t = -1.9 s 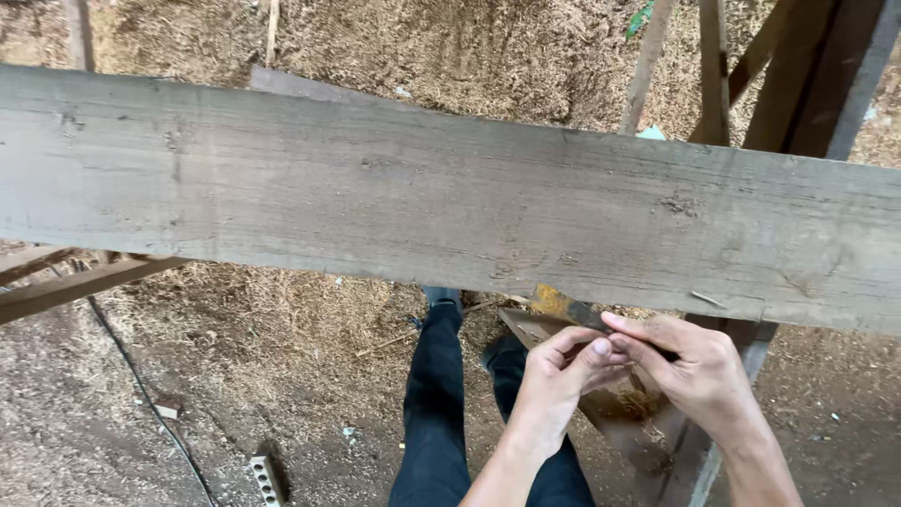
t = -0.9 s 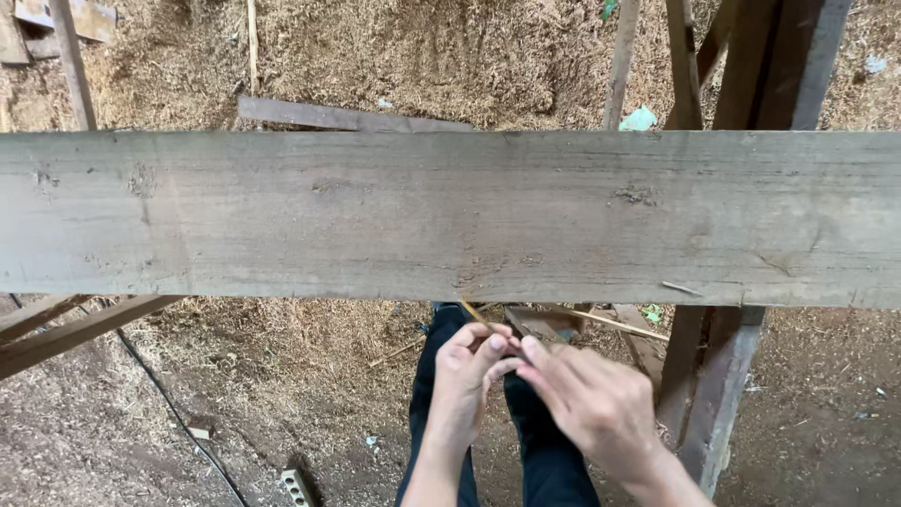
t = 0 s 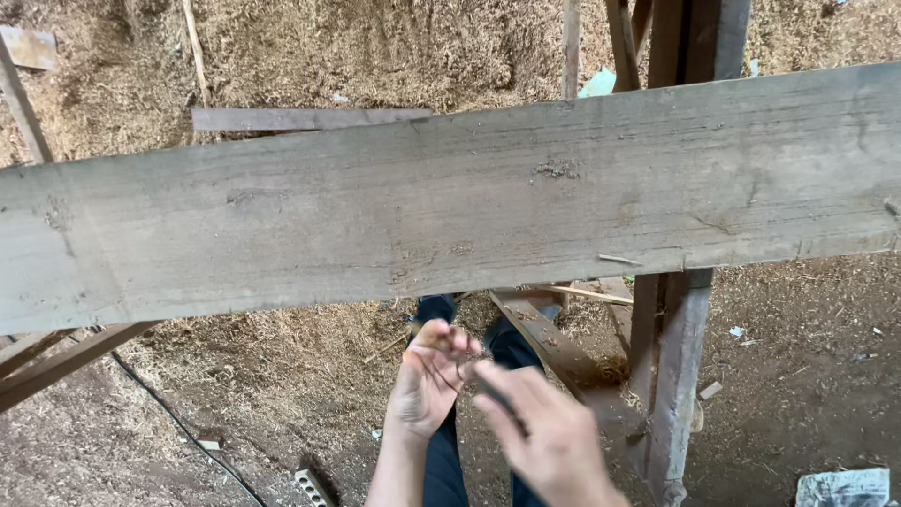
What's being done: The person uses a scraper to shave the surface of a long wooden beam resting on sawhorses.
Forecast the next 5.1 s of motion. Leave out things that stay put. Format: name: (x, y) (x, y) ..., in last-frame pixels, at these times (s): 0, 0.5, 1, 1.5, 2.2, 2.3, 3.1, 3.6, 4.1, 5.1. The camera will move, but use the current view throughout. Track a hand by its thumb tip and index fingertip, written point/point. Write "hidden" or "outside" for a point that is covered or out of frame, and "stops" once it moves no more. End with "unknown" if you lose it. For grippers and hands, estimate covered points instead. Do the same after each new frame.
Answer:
rusty scraper with black handle: (479, 383) (579, 345) (502, 344) (490, 308) (442, 303) (452, 300) (477, 295) (432, 291) (447, 297) (386, 282)
left hand: (413, 349)/(441, 337) (419, 297)/(416, 302) (410, 301)/(407, 295) (458, 330)/(462, 302) (441, 300)/(457, 309) (439, 299)/(455, 308) (463, 295)/(477, 306) (431, 290)/(448, 300) (434, 291)/(446, 303) (398, 287)/(405, 289)
right hand: (478, 402)/(480, 366) (588, 369)/(597, 333) (511, 375)/(518, 327) (511, 334)/(501, 300) (464, 329)/(450, 292) (456, 329)/(446, 289) (485, 321)/(485, 283) (458, 319)/(453, 284) (441, 317)/(437, 279) (400, 301)/(387, 268)

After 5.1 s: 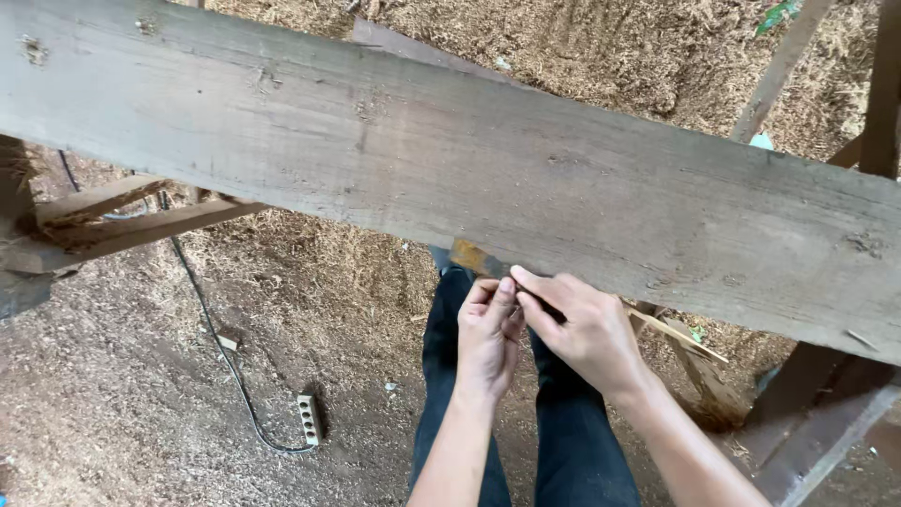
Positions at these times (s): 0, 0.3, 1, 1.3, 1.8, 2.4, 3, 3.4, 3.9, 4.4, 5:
rusty scraper with black handle: (512, 280) (507, 277) (577, 309) (602, 308) (577, 296) (626, 312) (619, 313) (601, 307) (588, 309) (540, 297) (549, 302)
left hand: (515, 287)/(516, 290) (512, 282)/(514, 288) (580, 319)/(580, 323) (596, 313)/(597, 314) (570, 303)/(571, 305) (621, 318)/(622, 322) (608, 312)/(609, 317) (588, 311)/(586, 316) (587, 315)/(585, 320) (535, 305)/(549, 309) (544, 314)/(551, 320)
right hand: (537, 303)/(531, 269) (523, 301)/(520, 267) (590, 347)/(595, 306) (610, 334)/(615, 298) (587, 324)/(588, 286) (646, 344)/(651, 307) (631, 334)/(634, 295) (605, 324)/(604, 286) (600, 337)/(603, 300) (559, 330)/(557, 294) (563, 331)/(564, 292)

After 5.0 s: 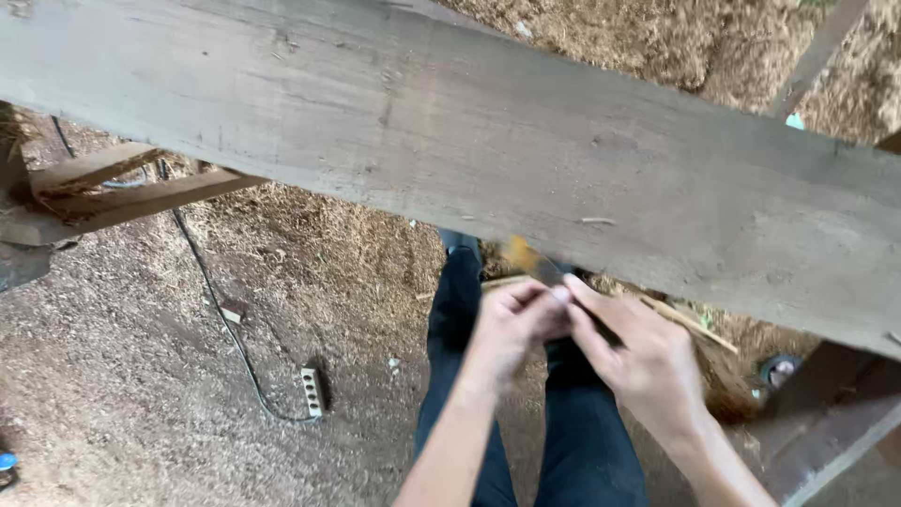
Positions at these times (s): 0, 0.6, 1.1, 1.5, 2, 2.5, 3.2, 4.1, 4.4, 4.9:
rusty scraper with black handle: (560, 284) (614, 293) (603, 296) (575, 284) (528, 273) (506, 265) (519, 277) (481, 256) (493, 260) (485, 251)
left hand: (555, 297)/(561, 303) (619, 297)/(634, 297) (600, 293)/(633, 280) (575, 286)/(610, 279) (534, 280)/(571, 270) (503, 272)/(541, 260) (520, 279)/(558, 274) (490, 265)/(526, 258) (491, 259)/(530, 252) (488, 257)/(525, 248)
right hand: (575, 316)/(578, 276) (634, 311)/(640, 284) (615, 314)/(613, 286) (586, 312)/(587, 281) (553, 308)/(555, 279) (526, 301)/(531, 272) (528, 304)/(532, 278) (497, 289)/(499, 263) (503, 287)/(504, 256) (501, 281)/(502, 252)

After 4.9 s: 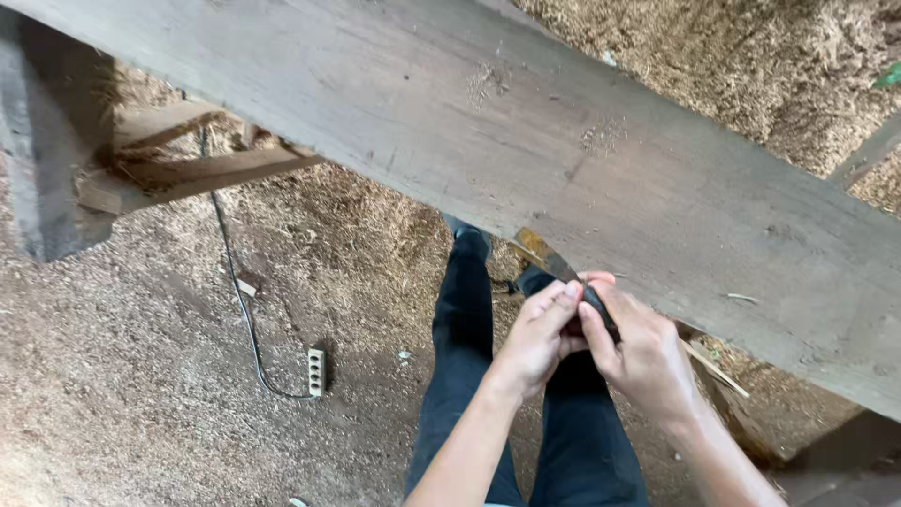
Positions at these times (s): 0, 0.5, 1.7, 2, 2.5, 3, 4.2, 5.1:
rusty scraper with black handle: (570, 277) (562, 277) (559, 285) (560, 282) (592, 287) (585, 295) (564, 287) (548, 288)
left hand: (574, 284)/(606, 281) (566, 283)/(601, 275) (521, 260)/(508, 273) (501, 256)/(496, 263) (499, 254)/(490, 252) (498, 239)/(493, 258) (476, 265)/(484, 267) (531, 287)/(549, 292)
right hand: (585, 310)/(589, 282) (581, 311)/(587, 281) (569, 313)/(578, 282) (571, 313)/(582, 284) (613, 323)/(614, 290) (600, 323)/(607, 299) (584, 322)/(585, 293) (566, 315)/(572, 283)

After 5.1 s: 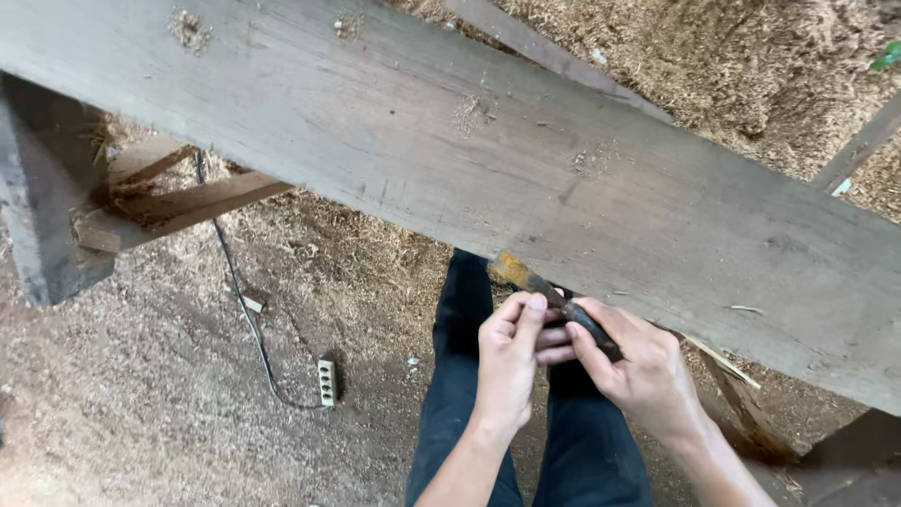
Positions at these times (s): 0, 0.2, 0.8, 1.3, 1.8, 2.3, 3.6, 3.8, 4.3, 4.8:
rusty scraper with black handle: (555, 299) (540, 286) (548, 284) (546, 287) (529, 281) (532, 297) (508, 301) (503, 295) (586, 304) (591, 306)
left hand: (538, 298)/(556, 302) (521, 275)/(534, 292) (525, 273)/(541, 291) (518, 278)/(534, 290) (509, 274)/(526, 286) (503, 286)/(518, 298) (474, 271)/(482, 274) (474, 269)/(483, 274) (458, 270)/(460, 288) (548, 317)/(545, 294)
right hand: (574, 327)/(580, 294) (556, 317)/(562, 284) (562, 311)/(567, 283) (561, 314)/(563, 282) (548, 311)/(551, 284) (546, 317)/(544, 291) (522, 332)/(530, 297) (519, 332)/(523, 295) (601, 337)/(608, 303) (604, 339)/(613, 306)

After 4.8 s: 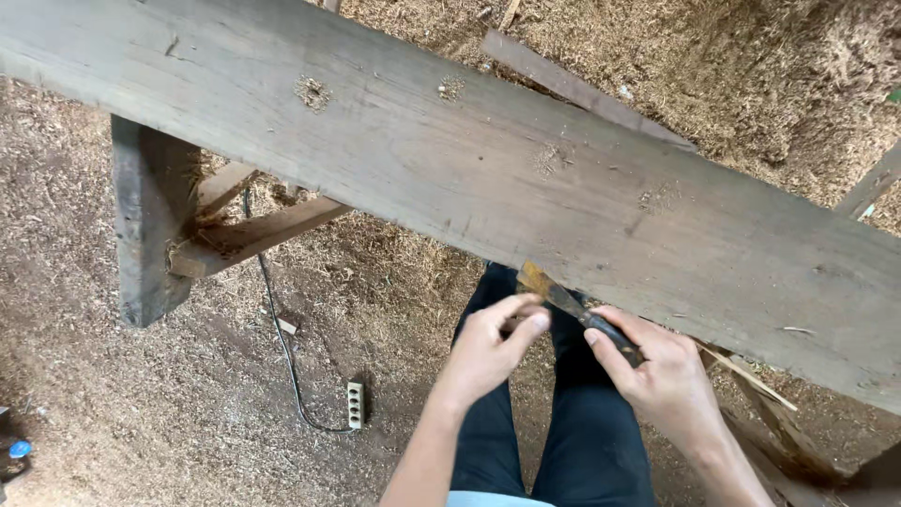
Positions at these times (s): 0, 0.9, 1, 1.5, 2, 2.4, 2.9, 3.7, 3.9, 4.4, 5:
rusty scraper with black handle: (581, 313) (517, 295) (514, 297) (459, 277) (444, 279) (417, 267) (440, 275) (384, 266) (387, 271) (381, 264) (362, 249)
left hand: (542, 326)/(539, 304) (506, 289)/(518, 303) (505, 286)/(518, 302) (452, 272)/(470, 287) (438, 273)/(455, 288) (414, 261)/(430, 279) (443, 266)/(455, 286) (382, 263)/(400, 280) (389, 264)/(406, 279) (388, 281)/(409, 261) (368, 256)/(404, 247)
right hand: (595, 342)/(601, 311) (531, 320)/(533, 294) (527, 320)/(532, 295) (475, 307)/(477, 279) (447, 306)/(449, 276) (422, 299)/(426, 269) (435, 295)/(439, 267) (377, 293)/(376, 262) (384, 296)/(385, 267) (390, 291)/(392, 261) (363, 266)/(364, 237)

